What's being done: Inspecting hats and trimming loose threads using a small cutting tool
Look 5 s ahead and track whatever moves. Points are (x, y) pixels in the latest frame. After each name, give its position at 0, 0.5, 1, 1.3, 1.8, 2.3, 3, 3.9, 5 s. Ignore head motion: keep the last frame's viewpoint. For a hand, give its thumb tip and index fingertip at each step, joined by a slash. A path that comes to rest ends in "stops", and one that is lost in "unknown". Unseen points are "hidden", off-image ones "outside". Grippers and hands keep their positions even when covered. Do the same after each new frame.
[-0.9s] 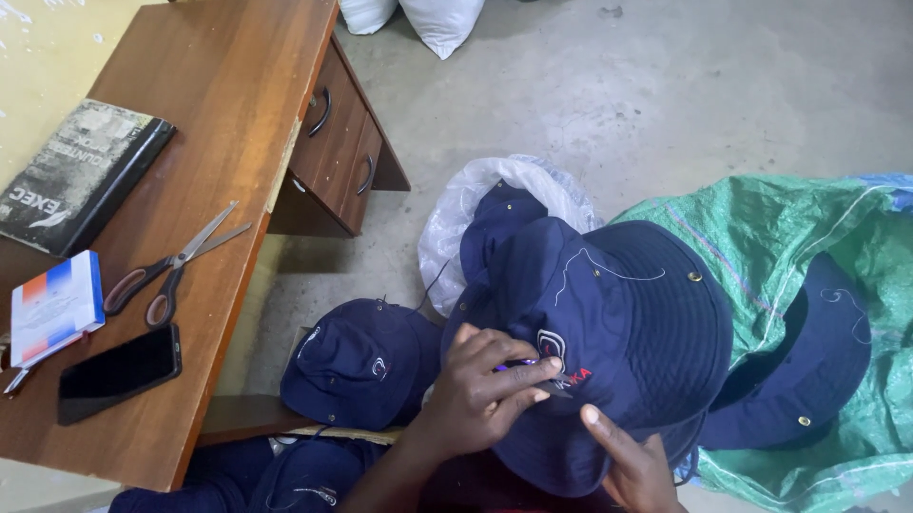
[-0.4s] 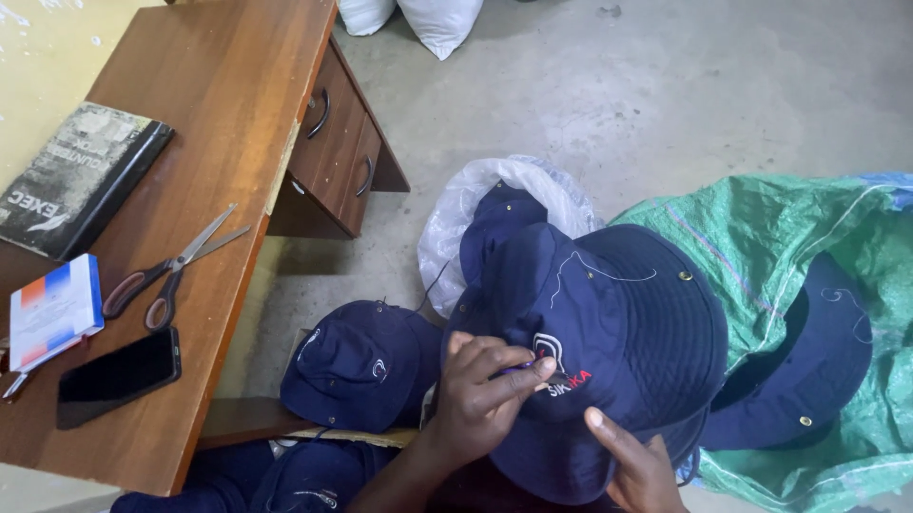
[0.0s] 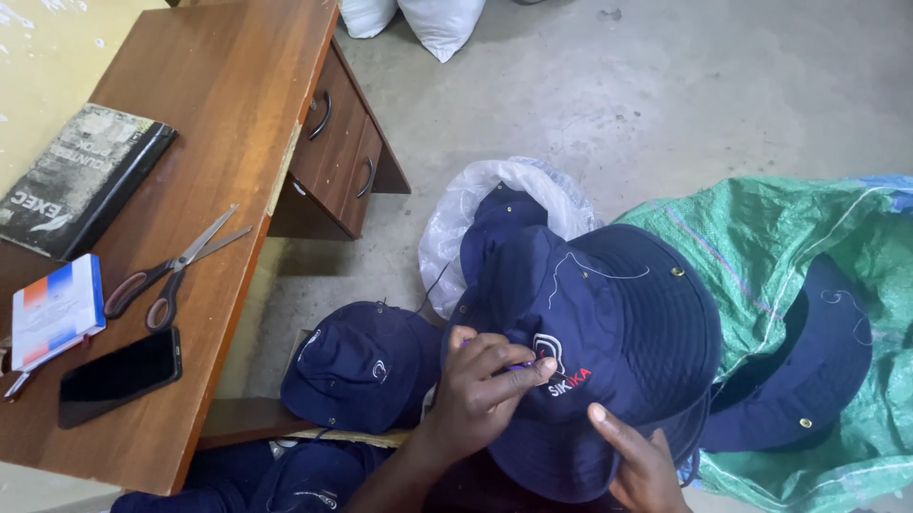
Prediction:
navy bucket hat with logo: (573, 356) (571, 355) (562, 358) (560, 358) (542, 369) (354, 367) (366, 361) stops
navy bucket hat with logo: hidden hidden hidden hidden hidden (551, 355) (561, 354) (564, 375) (561, 365)
small purple thread snips: (519, 368) (518, 374) (523, 373) (524, 373) (414, 369) (353, 367) hidden (488, 353) (510, 391)
left hand: (539, 375)/(553, 366) (535, 392)/(549, 371) (534, 382)/(548, 372) (537, 387)/(553, 371) (528, 368)/(496, 314) (349, 369)/(346, 355) (375, 366)/(377, 369) (515, 341)/(507, 364) (526, 413)/(534, 382)
right hand: (601, 418)/(582, 396) (612, 412)/(597, 371) (608, 410)/(590, 371) (608, 408)/(591, 365) (603, 457)/(599, 408) (612, 380)/(587, 371) (647, 372)/(654, 364) (603, 418)/(589, 415) (574, 396)/(573, 362)

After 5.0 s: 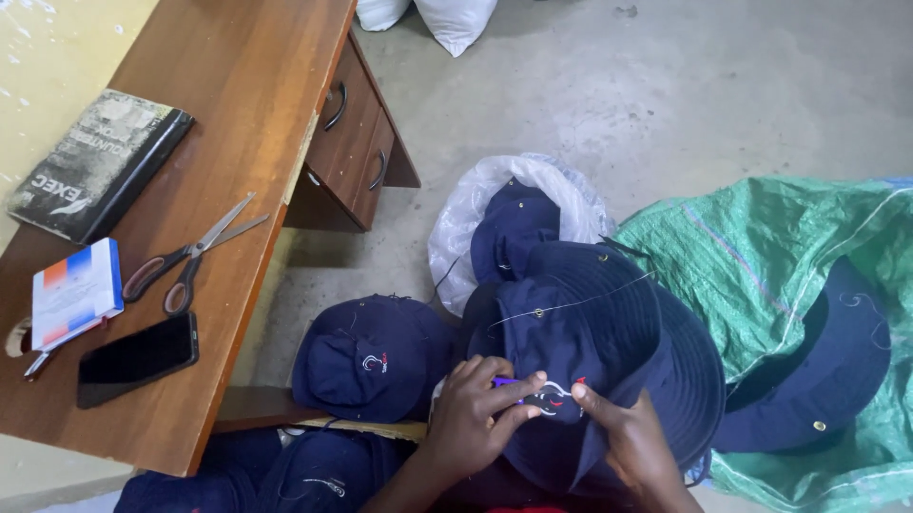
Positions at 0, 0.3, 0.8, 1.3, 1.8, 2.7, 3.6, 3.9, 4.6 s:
right hand: (580, 395)/(580, 361) (580, 397)/(579, 364) (579, 399)/(579, 365) (575, 403)/(575, 367) (576, 406)/(572, 377) (580, 406)/(581, 369) (588, 422)/(572, 384) (584, 422)/(571, 370) (585, 422)/(575, 366)

